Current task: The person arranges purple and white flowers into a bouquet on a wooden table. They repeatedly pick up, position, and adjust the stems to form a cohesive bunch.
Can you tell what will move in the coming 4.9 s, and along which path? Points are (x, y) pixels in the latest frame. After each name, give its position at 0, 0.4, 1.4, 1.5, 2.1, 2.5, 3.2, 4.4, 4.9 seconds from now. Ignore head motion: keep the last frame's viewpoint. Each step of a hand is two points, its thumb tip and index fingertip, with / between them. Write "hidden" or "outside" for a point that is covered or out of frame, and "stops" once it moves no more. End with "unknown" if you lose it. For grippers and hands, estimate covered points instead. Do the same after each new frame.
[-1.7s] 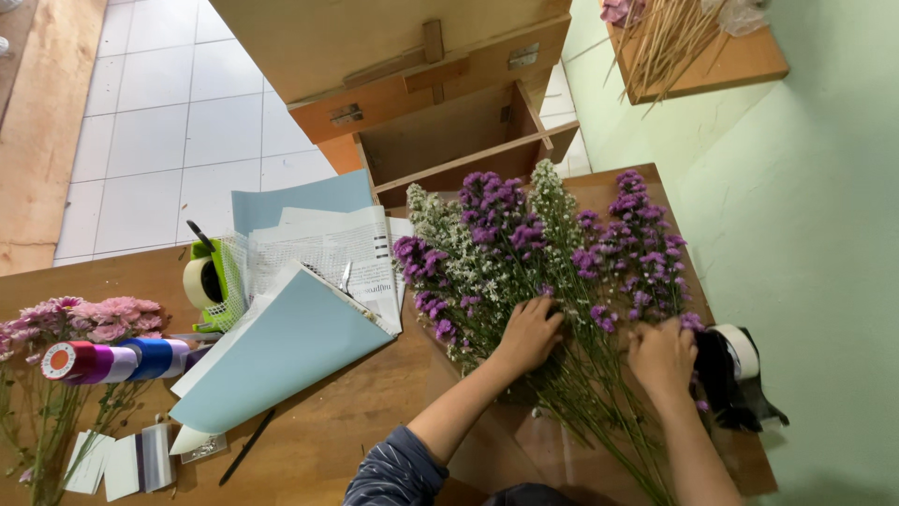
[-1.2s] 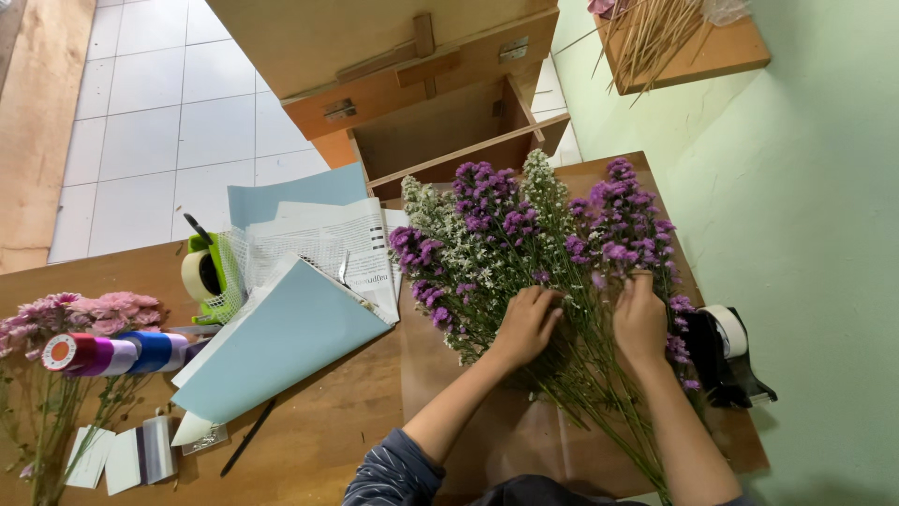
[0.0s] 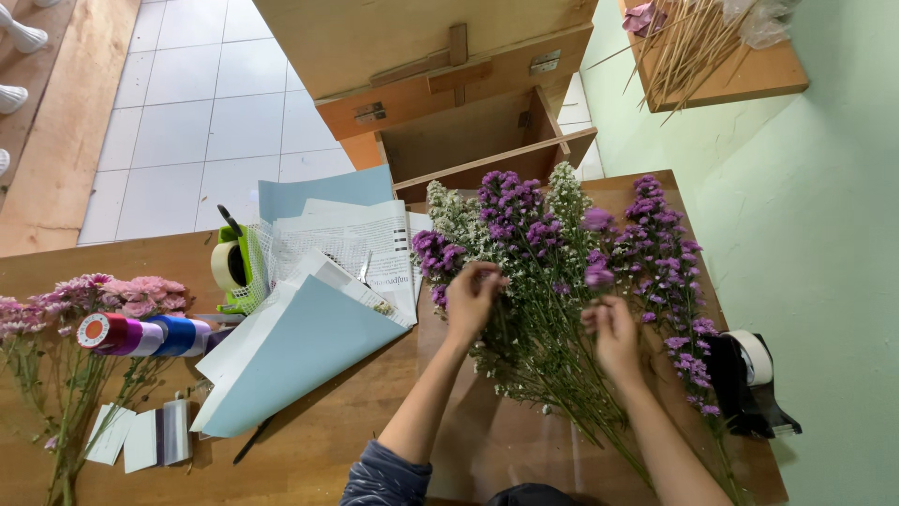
white flower stem: (569, 218) (569, 218) (569, 218) (569, 218) (569, 218) (580, 232) (587, 250) (603, 255) (650, 217)
small purple flower sprig: (598, 270) (503, 260) (489, 285) stops
purple flower sprig: (602, 263) (602, 263) (607, 258) (606, 261) (630, 280) (626, 276) (581, 277) (642, 282) (685, 273)
left hand: (502, 280)/(504, 272) (500, 271)/(471, 250) (588, 328)/(598, 295) (597, 330)/(605, 300) (587, 311)/(597, 292) (583, 310)/(596, 304) (573, 311)/(585, 307) (593, 325)/(600, 304) (600, 334)/(597, 317)
right hand: (603, 310)/(595, 302) (521, 286)/(518, 273) (611, 289)/(611, 288) (612, 294)/(607, 291) (625, 306)/(621, 304) (603, 311)/(614, 310) (594, 307)/(597, 305) (632, 323)/(635, 320) (668, 310)/(669, 311)

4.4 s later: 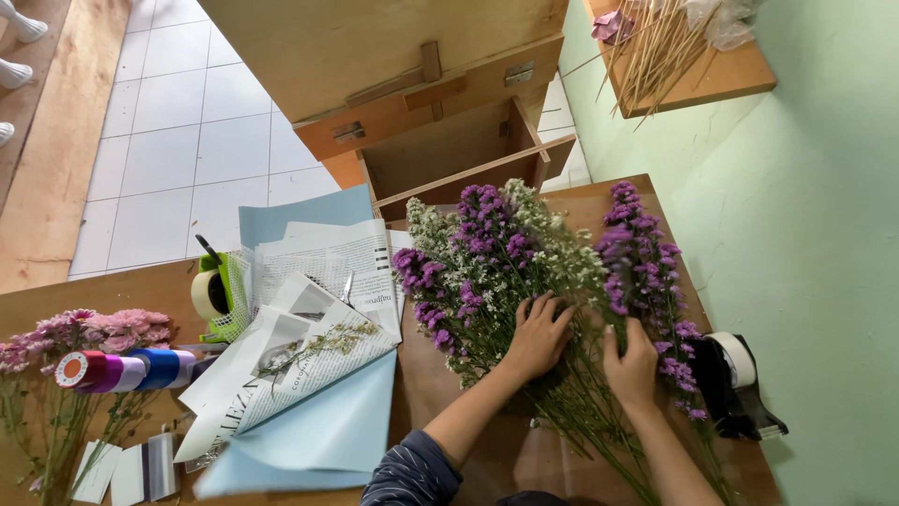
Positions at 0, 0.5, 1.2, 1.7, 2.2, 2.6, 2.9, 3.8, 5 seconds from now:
white flower stem: (573, 264) (612, 225) (558, 225) (542, 227) stops
purple flower sprig: (615, 288) (654, 278) (591, 263) (599, 261) (575, 267) (561, 280) (556, 280) (567, 268) (562, 273)
left hand: (569, 334)/(574, 313) (577, 342)/(574, 325) (539, 293)/(549, 277) (552, 279)/(539, 266) (522, 305)/(515, 296) (513, 298)/(506, 293) (501, 289)/(494, 283) (554, 316)/(562, 306) (485, 270)/(480, 271)
right hand: (608, 330)/(611, 326) (640, 316)/(641, 316) (612, 308)/(605, 288) (603, 308)/(604, 287) (587, 305)/(590, 290) (563, 308)/(571, 298) (561, 301)/(568, 295) (593, 295)/(585, 291) (492, 287)/(491, 280)

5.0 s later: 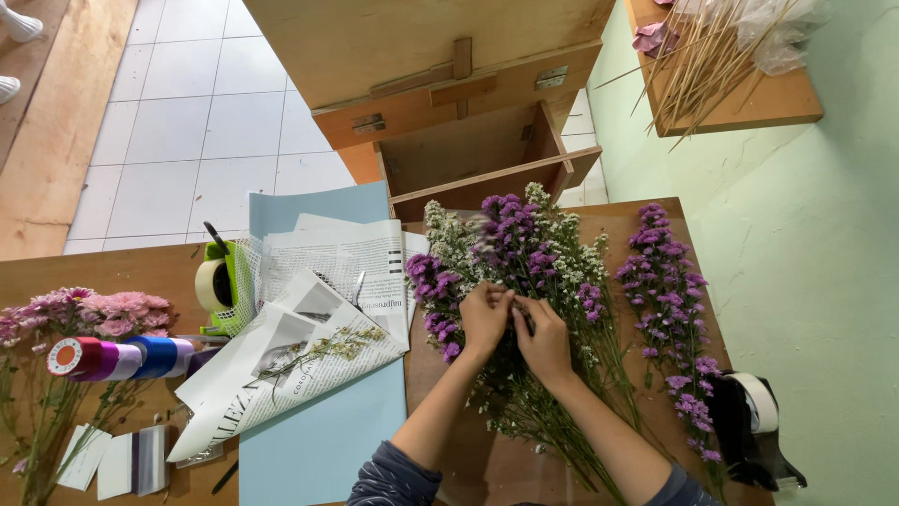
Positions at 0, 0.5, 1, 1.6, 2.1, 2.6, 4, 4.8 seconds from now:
purple flower sprig: (590, 301) (590, 301) (590, 301) (616, 293) (596, 306) (634, 317) (664, 318) (606, 254)
left hand: (508, 290)/(502, 290) (504, 315)/(494, 292) (507, 328)/(498, 303) (578, 364)/(582, 340) (593, 362)/(606, 354) (593, 362)/(611, 352) (602, 366)/(605, 369) (601, 387)/(596, 379)
right hand: (515, 310)/(514, 301) (540, 307)/(534, 301) (541, 328)/(546, 332) (632, 344)/(635, 322) (616, 360)/(614, 348) (645, 373)/(638, 365) (674, 375)/(662, 378) (625, 318)/(613, 302)

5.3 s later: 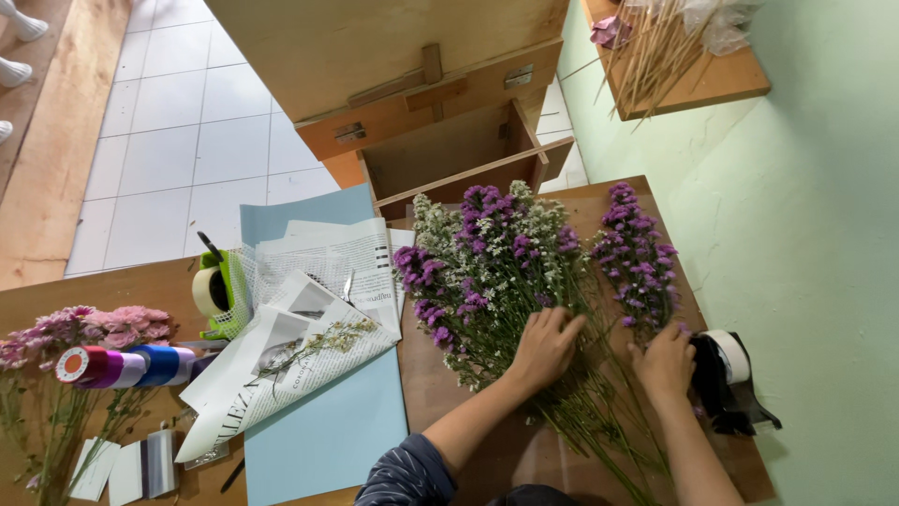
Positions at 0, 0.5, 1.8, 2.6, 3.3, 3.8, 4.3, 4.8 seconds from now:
long purple flower stem: (641, 273) (648, 245) (465, 288) (465, 273) (428, 297) (437, 263) (440, 273) (478, 251)
small purple flower sprig: hidden hidden hidden (554, 304) (627, 303) (607, 323) stops
left hand: (570, 335)/(579, 323) (584, 352)/(590, 335) (507, 325)/(473, 320) (538, 361)/(526, 349) (526, 348)/(494, 335) (507, 340)/(471, 325) (479, 340)/(486, 329) (544, 359)/(542, 353)
right hand: (631, 348)/(672, 326) (680, 313)/(681, 294) (644, 375)/(656, 378) (588, 365)/(576, 364) (670, 369)/(663, 362) (661, 380)/(674, 356) (547, 380)/(545, 368) (562, 377)/(559, 371)

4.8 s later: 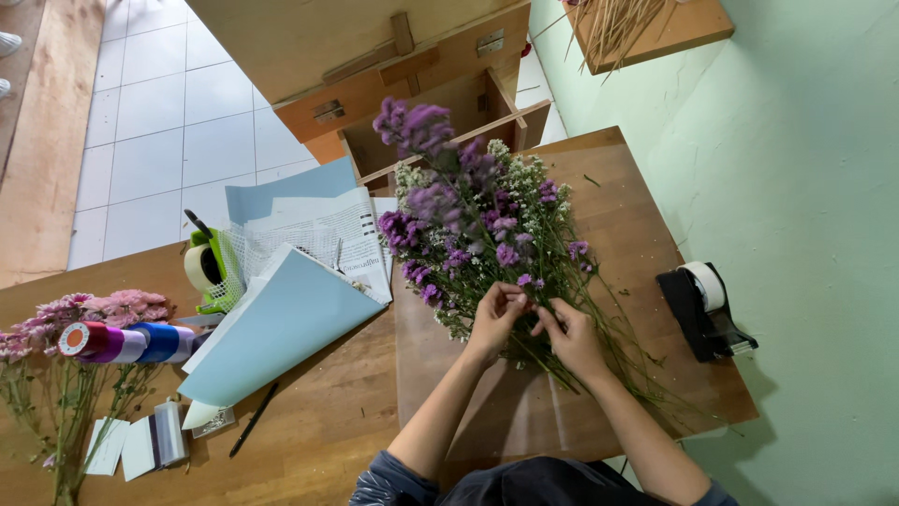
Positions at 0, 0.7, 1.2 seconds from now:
long purple flower stem: (452, 197) (425, 214) (427, 209)
small purple flower sprig: hidden (536, 292) (642, 256)
right hand: (541, 310)/(539, 306) (553, 307)/(553, 306) (596, 295)/(577, 299)

